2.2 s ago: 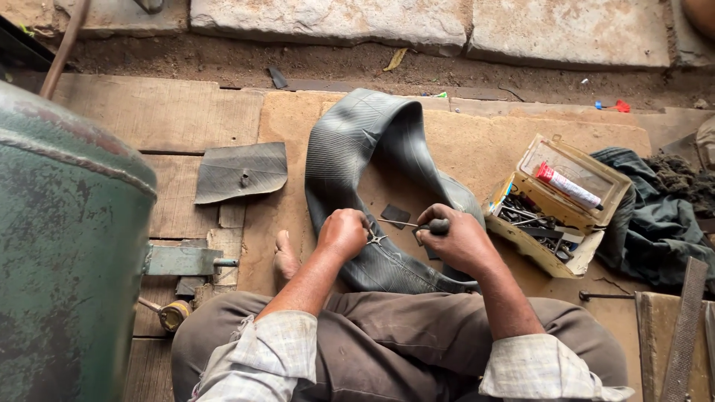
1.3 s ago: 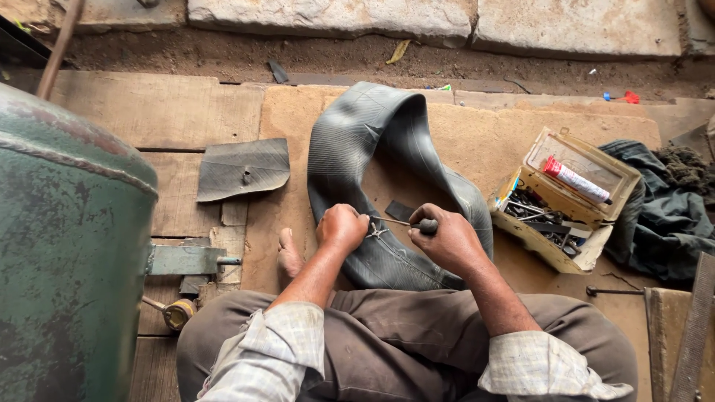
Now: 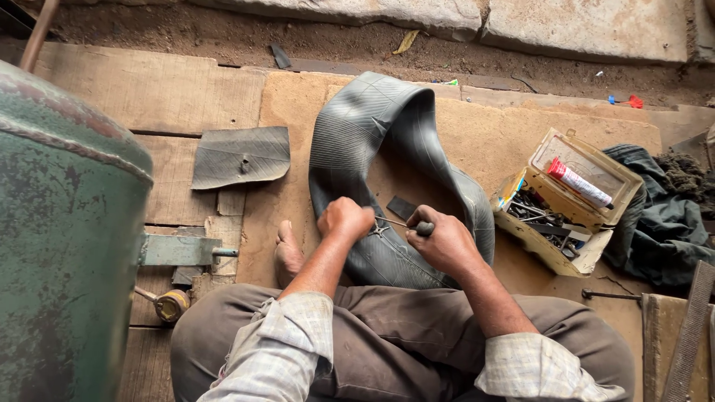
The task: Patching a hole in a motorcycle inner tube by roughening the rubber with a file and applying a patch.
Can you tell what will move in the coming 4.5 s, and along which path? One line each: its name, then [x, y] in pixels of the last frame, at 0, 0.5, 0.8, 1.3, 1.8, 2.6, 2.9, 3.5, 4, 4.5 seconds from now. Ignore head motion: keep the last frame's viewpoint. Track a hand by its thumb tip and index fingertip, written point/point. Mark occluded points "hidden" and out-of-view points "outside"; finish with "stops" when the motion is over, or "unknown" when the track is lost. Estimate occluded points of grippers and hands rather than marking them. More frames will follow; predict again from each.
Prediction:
dark-handled screwdriver: [414, 228] [411, 229] [407, 232] [394, 234] [397, 234] [424, 233] [418, 231] [408, 234] [403, 234] [397, 239]
star-shaped metal valve washer: [379, 230] [379, 230] [379, 230] [379, 230] [371, 221] [366, 212] [361, 211] [368, 210] stops
left hand: [367, 210]/[354, 215] [376, 198]/[357, 204] [375, 200]/[361, 206] [373, 203]/[359, 216] [368, 198]/[350, 208] [364, 190]/[350, 198] [361, 194]/[343, 198] [369, 195]/[349, 205] stops
right hand: [407, 235]/[412, 227] [406, 237]/[412, 231] [403, 239]/[408, 231] [386, 237]/[394, 233] [387, 238]/[396, 229] [421, 241]/[428, 229] [410, 236]/[412, 225] [398, 240]/[400, 231] [396, 241]/[399, 232] [389, 243]/[393, 234]

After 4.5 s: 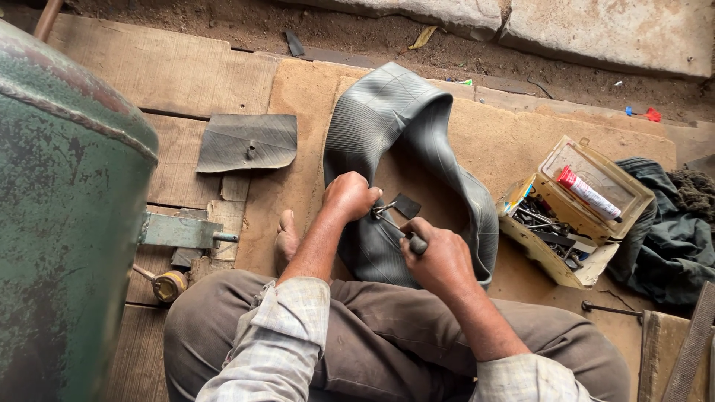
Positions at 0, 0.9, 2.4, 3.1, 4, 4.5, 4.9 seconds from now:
dark-handled screwdriver: [409, 238] [412, 237] [409, 238] [402, 237] [391, 235] [398, 242] [447, 235]
left hand: [380, 191]/[366, 201] [382, 191]/[355, 216] [378, 194]/[357, 204] [377, 197]/[359, 206] [381, 192]/[359, 204] [377, 190]/[354, 215] [379, 190]/[352, 217]
right hand: [400, 241]/[405, 232] [404, 242]/[409, 231] [401, 240]/[406, 231] [395, 240]/[398, 231] [384, 236]/[387, 224] [397, 243]/[398, 228] [434, 241]/[433, 222]

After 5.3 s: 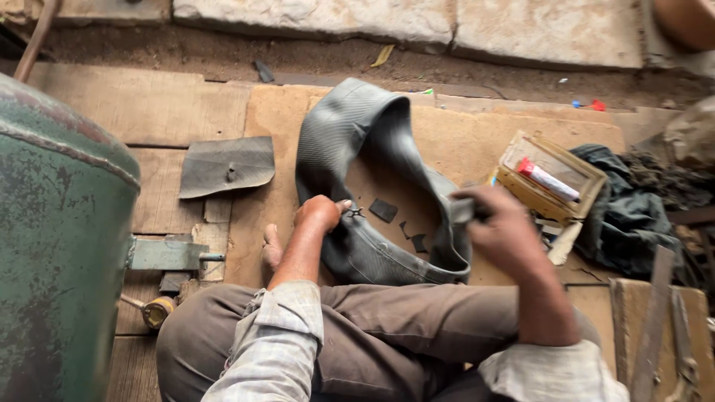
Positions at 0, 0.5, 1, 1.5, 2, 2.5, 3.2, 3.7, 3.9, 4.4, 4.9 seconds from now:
dark-handled screwdriver: [469, 208] outside outside hidden hidden hidden hidden hidden hidden hidden hidden
left hand: [350, 200]/[329, 218] [343, 196]/[319, 205] [337, 210]/[311, 209] [332, 211]/[316, 200] [333, 209]/[313, 210] [341, 222]/[325, 234] [340, 226]/[324, 237] [340, 227]/[322, 225] [338, 228]/[321, 222] [342, 228]/[323, 233] [343, 226]/[319, 225]
right hand: [460, 224]/[447, 205] outside outside [681, 213]/[694, 203] [372, 222]/[376, 213] [362, 230]/[365, 227] [355, 230]/[365, 233] [354, 230]/[372, 234] stops

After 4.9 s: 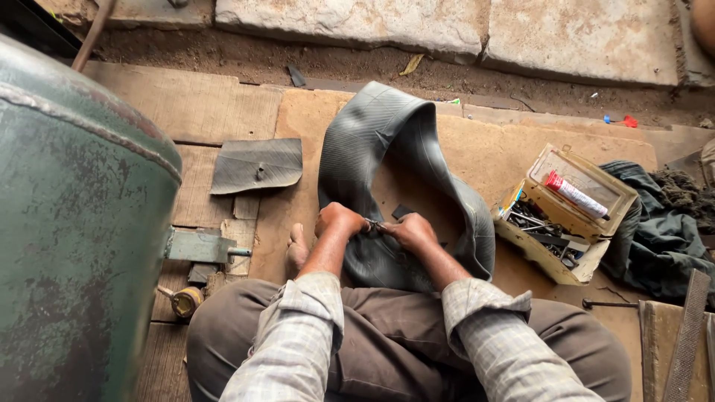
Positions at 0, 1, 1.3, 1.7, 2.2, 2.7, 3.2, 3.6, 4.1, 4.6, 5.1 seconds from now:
grey rubber inner tube: [347, 163] [350, 160] [351, 163] [347, 157] [347, 156] [351, 161] [349, 159] [351, 164] [350, 162] [349, 162] [368, 152]
star-shaped metal valve washer: [374, 226] [378, 222] [380, 228] [376, 224] [384, 213] [384, 222] [387, 219] [382, 217] [385, 221] [392, 218] [397, 207]
left hand: [369, 226]/[345, 224] [375, 223]/[342, 219] [371, 226]/[345, 222] [370, 201]/[340, 200] [375, 207]/[342, 207] [381, 230]/[379, 208] [386, 226]/[384, 218] [386, 226]/[381, 219] [383, 223]/[381, 219] [385, 229]/[380, 205] [414, 229]/[394, 171]
right hand: [381, 227]/[400, 233] [384, 223]/[398, 236] [387, 225]/[399, 231] [383, 239]/[390, 219] [386, 216]/[385, 209] [388, 224]/[383, 212] [398, 219]/[391, 213] [389, 215]/[398, 206] [383, 223]/[389, 233] [395, 221]/[394, 206] [400, 195]/[398, 198]

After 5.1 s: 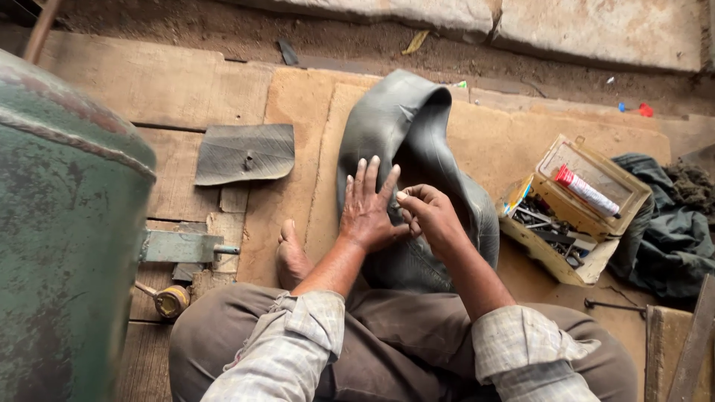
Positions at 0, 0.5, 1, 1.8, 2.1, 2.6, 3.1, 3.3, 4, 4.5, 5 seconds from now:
grey rubber inner tube: [369, 143] [385, 153] [384, 156] [373, 150] [379, 148] [381, 150] [384, 149] [382, 152] [384, 148] [376, 147] [381, 145]
star-shaped metal valve washer: [400, 207] [403, 202] [401, 204] [401, 205] [399, 200] [399, 205] [402, 203] [405, 205] [403, 203] [428, 187] hidden
left hand: [416, 229]/[398, 166] [406, 215]/[406, 185] [406, 213]/[403, 193] [390, 203]/[389, 196] [386, 205]/[394, 197] [390, 203]/[395, 193] [392, 209]/[392, 199] [400, 206]/[395, 194] [402, 208]/[392, 197] [406, 219]/[390, 182] [397, 187]/[361, 207]
right hand: [403, 194]/[401, 196] [408, 190]/[402, 204] [411, 188]/[406, 196] [401, 214]/[409, 206] [401, 208]/[405, 197] [400, 194]/[403, 209] [414, 209]/[407, 206] [419, 190]/[421, 192] [415, 191]/[423, 207] [435, 187]/[439, 185] [620, 187]/[620, 187]

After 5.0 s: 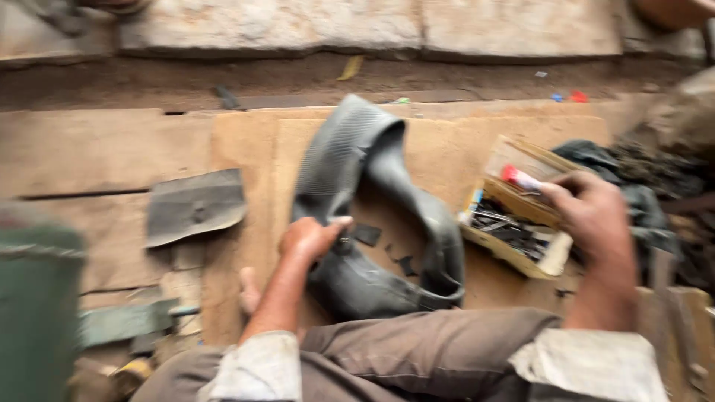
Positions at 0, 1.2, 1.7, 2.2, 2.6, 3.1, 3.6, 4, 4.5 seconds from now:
grey rubber inner tube: [326, 181] [321, 179] [311, 184] [308, 177] [301, 176] stops
left hand: [348, 220]/[318, 244] [334, 219]/[280, 224] [325, 222]/[302, 228] [334, 221]/[315, 222] [326, 211]/[314, 223] [326, 210]/[313, 222] [326, 211]/[313, 225] [329, 211]/[317, 226] [323, 209]/[312, 222]
right hand: [547, 188]/[548, 187] [361, 283]/[359, 252] [349, 265]/[352, 271] [342, 241]/[343, 252] [344, 236]/[337, 247] [342, 242]/[340, 245] [338, 243]/[345, 243] stops

